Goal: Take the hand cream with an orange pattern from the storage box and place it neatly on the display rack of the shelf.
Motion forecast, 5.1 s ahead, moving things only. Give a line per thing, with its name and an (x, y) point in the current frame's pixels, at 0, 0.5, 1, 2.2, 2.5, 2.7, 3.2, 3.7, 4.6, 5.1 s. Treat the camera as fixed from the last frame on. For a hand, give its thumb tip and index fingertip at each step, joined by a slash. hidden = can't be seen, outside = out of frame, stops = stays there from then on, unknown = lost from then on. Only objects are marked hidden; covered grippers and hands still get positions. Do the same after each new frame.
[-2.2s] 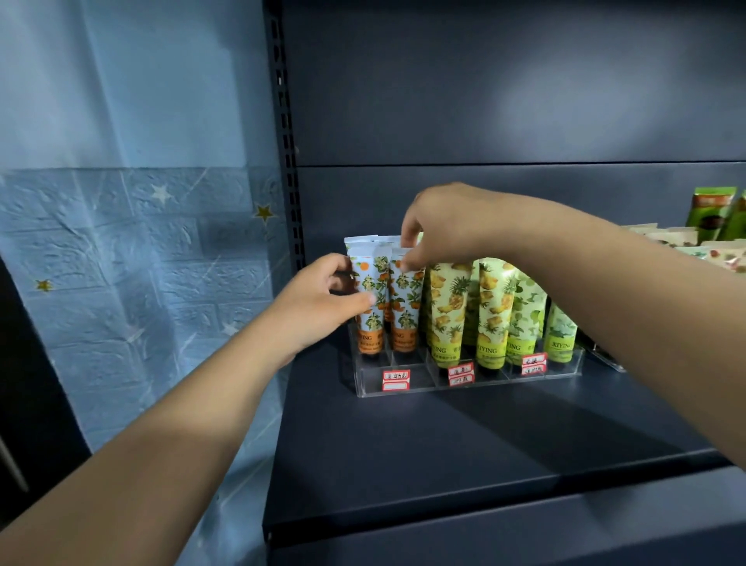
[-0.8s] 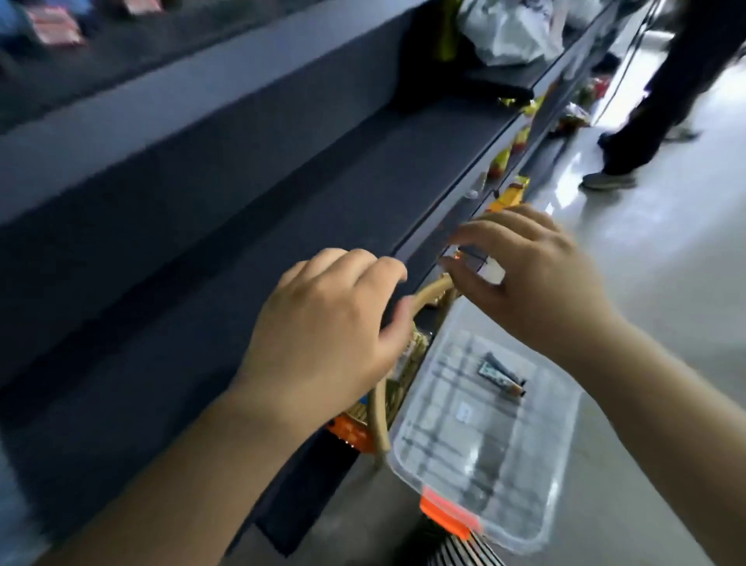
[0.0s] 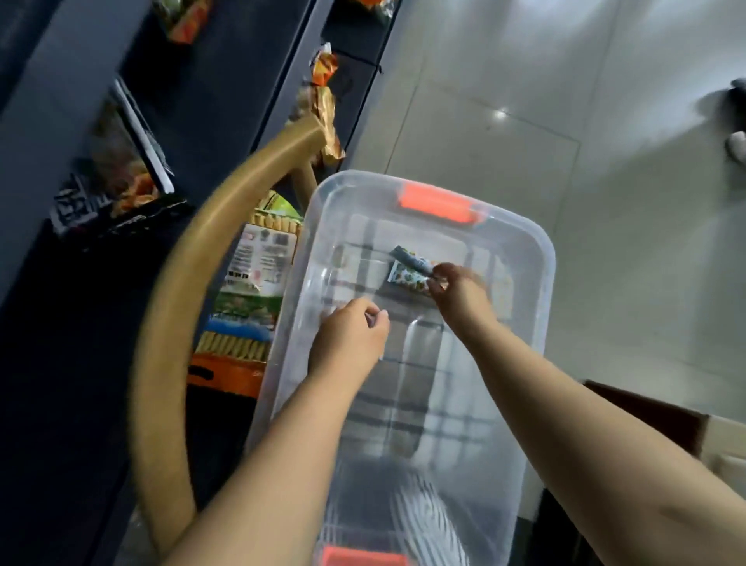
orange-patterned hand cream tube: (408, 278) (408, 278) (404, 322) hidden hidden hidden hidden hidden hidden hidden
orange-patterned hand cream tube: (415, 261) (403, 282) (420, 308) hidden hidden hidden hidden hidden hidden hidden
left hand: (378, 307)/(378, 316) (369, 319)/(375, 326) (402, 323)/(405, 329) unknown
right hand: (430, 278)/(431, 267) (411, 283)/(415, 279) (415, 304)/(415, 310) unknown

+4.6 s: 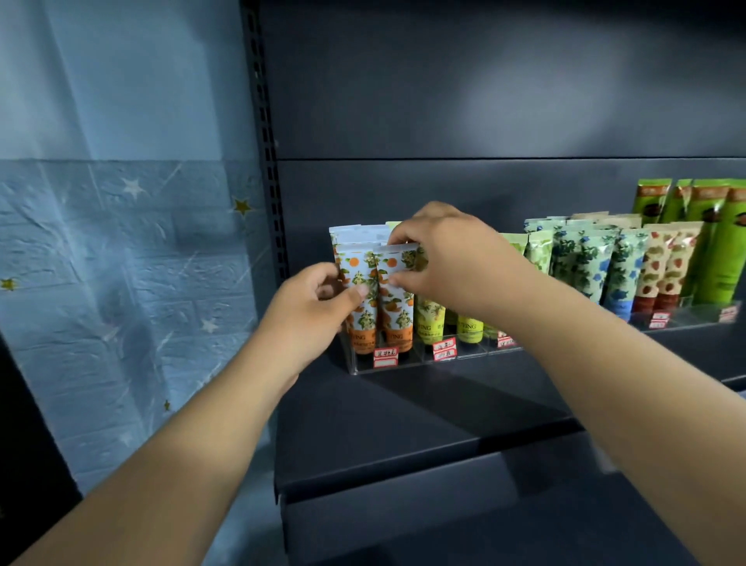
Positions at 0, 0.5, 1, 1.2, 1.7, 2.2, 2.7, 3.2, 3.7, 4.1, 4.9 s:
green grape-patterned hand cream tube: hidden hidden hidden hidden hidden hidden (475, 259) (484, 253) (490, 253) stops
left hand: (369, 277)/(368, 275) (371, 279)/(371, 272) (388, 320)/(349, 274) (384, 344)/(333, 281) (393, 339)/(326, 274) (484, 164)/(467, 164) (465, 223)/(456, 219) (466, 238)/(450, 238) (468, 214)/(477, 218) (480, 242)/(480, 240) (481, 238)/(474, 232)
right hand: (381, 267)/(380, 235) (387, 260)/(388, 234) (399, 244)/(392, 215) (458, 190)/(458, 170) (486, 201)/(487, 206) (480, 205)/(478, 207) (473, 225)/(466, 225) (476, 229)/(474, 225) (490, 221)/(480, 223) (497, 229)/(492, 228) (483, 227)/(486, 228)

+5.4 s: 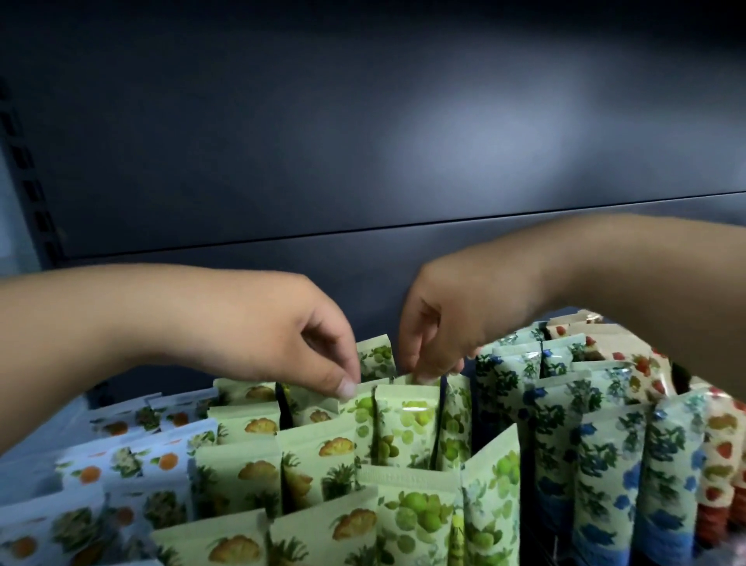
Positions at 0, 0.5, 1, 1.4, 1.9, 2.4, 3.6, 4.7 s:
green grape-patterned hand cream tube: (406, 426) (434, 446) (465, 438) stops
green grape-patterned hand cream tube: (359, 414) (367, 434) (354, 411) (351, 402) (357, 398) (357, 398) (357, 398) (366, 415)
green grape-patterned hand cream tube: (455, 420) (455, 420) (455, 420) (455, 420) (455, 420) (455, 420) (455, 420) (470, 404)
left hand: (384, 412)/(395, 395) (366, 419)/(393, 410) (369, 373)/(358, 383) (368, 373)/(355, 382) (354, 323)/(340, 325) (353, 366)/(341, 355) (386, 350)/(374, 351) (397, 439)/(376, 401)
right hand: (400, 383)/(399, 387) (420, 405)/(405, 404) (400, 386)/(405, 386) (393, 397)/(400, 398) (392, 323)/(404, 328) (373, 354)/(371, 347) (405, 360)/(400, 364) (445, 402)/(449, 391)

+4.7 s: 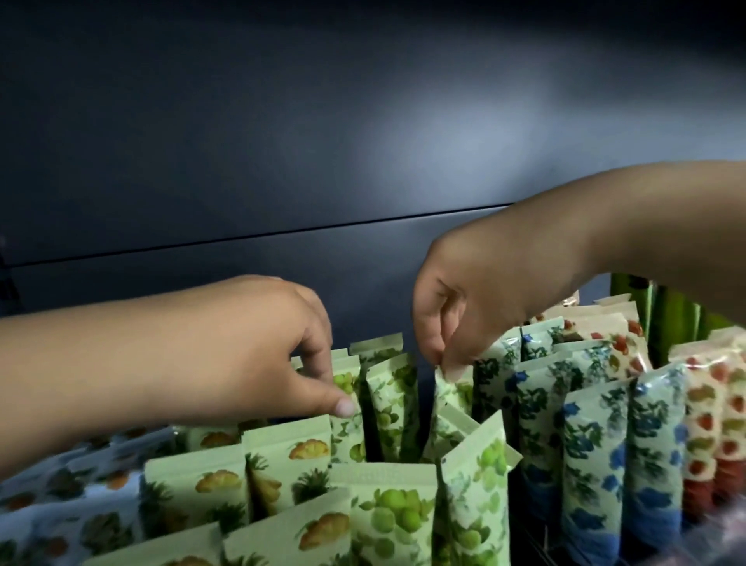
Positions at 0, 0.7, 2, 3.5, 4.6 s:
green grape-patterned hand cream tube: (455, 434) (455, 434) (455, 434) (463, 438) (461, 416)
green grape-patterned hand cream tube: (344, 414) (339, 409) (330, 401) (317, 412) (328, 417)
green grape-patterned hand cream tube: (452, 394) (438, 402) (442, 401) hidden hidden
left hand: (374, 434)/(354, 399) (366, 383)/(337, 382) (381, 383)/(386, 342) (356, 444)/(395, 372) (367, 459)/(407, 371)
right hand: (427, 394)/(430, 382) (400, 393)/(398, 398) (393, 384)/(385, 384) (405, 473)/(409, 463) (426, 415)/(427, 416)

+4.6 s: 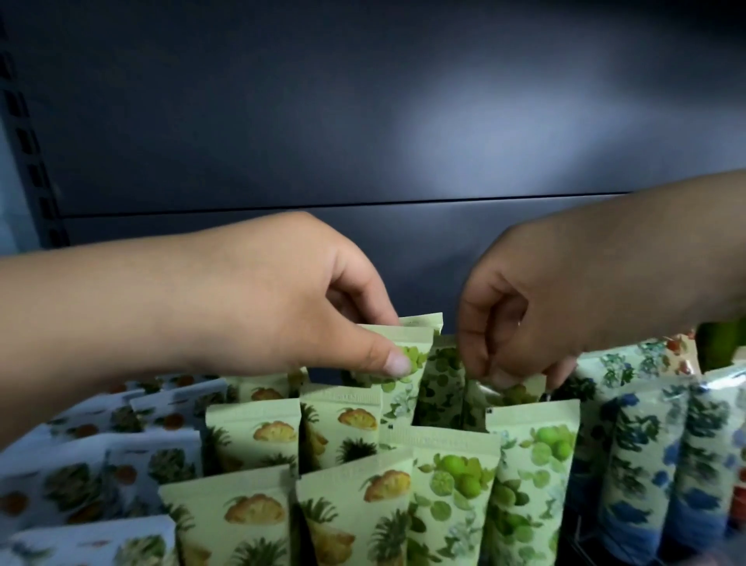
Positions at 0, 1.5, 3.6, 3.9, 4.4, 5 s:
green grape-patterned hand cream tube: (504, 397) (471, 392) (483, 392) (476, 389) stops
green grape-patterned hand cream tube: (395, 376) (413, 381) (427, 387) (412, 378) (437, 397) (404, 397)
left hand: (447, 415)/(469, 341) (460, 393)/(459, 356) (485, 396)/(482, 345) (458, 376)/(441, 371) (474, 405)/(466, 419) (390, 250)/(385, 273)
right hand: (470, 392)/(478, 391) (454, 379)/(467, 372) (505, 409)/(445, 377) (485, 376)/(470, 369) (491, 483)/(524, 464) (521, 442)/(515, 426)

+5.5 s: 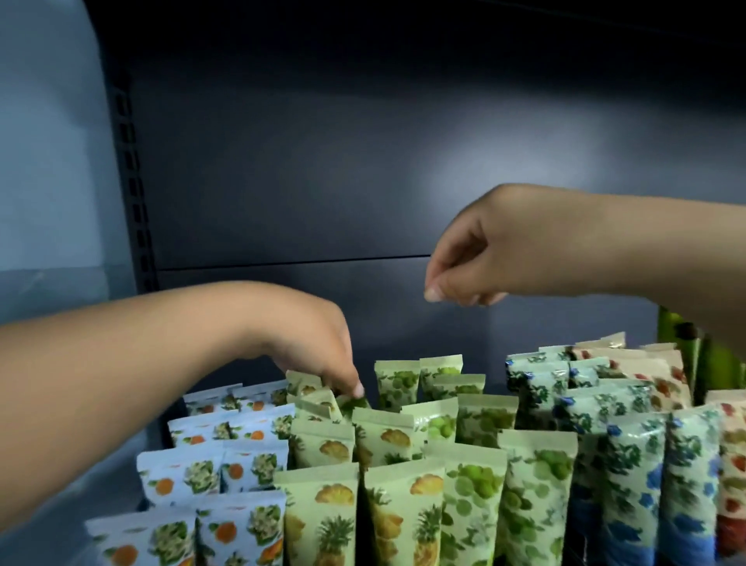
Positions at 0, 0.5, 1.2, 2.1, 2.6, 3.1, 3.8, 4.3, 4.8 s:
green grape-patterned hand cream tube: (353, 406) (361, 398) (374, 392) (375, 392) (402, 390) stops
pineapple-patterned hand cream tube: (325, 404) (325, 404) (325, 404) (325, 404) (325, 404) (325, 404) (325, 404) (319, 394) (350, 399)
left hand: (372, 389)/(349, 397) (356, 391)/(359, 378) (385, 378)/(387, 371) (382, 382)/(388, 365) (402, 385)/(409, 356) (398, 377)/(408, 353) (303, 412)/(313, 371) (314, 370)/(314, 376) (329, 386)/(331, 385)
right hand: (407, 286)/(422, 297) (372, 291)/(383, 298) (390, 389)/(398, 386) (387, 362)/(389, 375) (414, 354)/(406, 367) (410, 385)/(410, 384) (309, 356)/(329, 356) (301, 391)/(296, 393) (344, 381)/(355, 388)

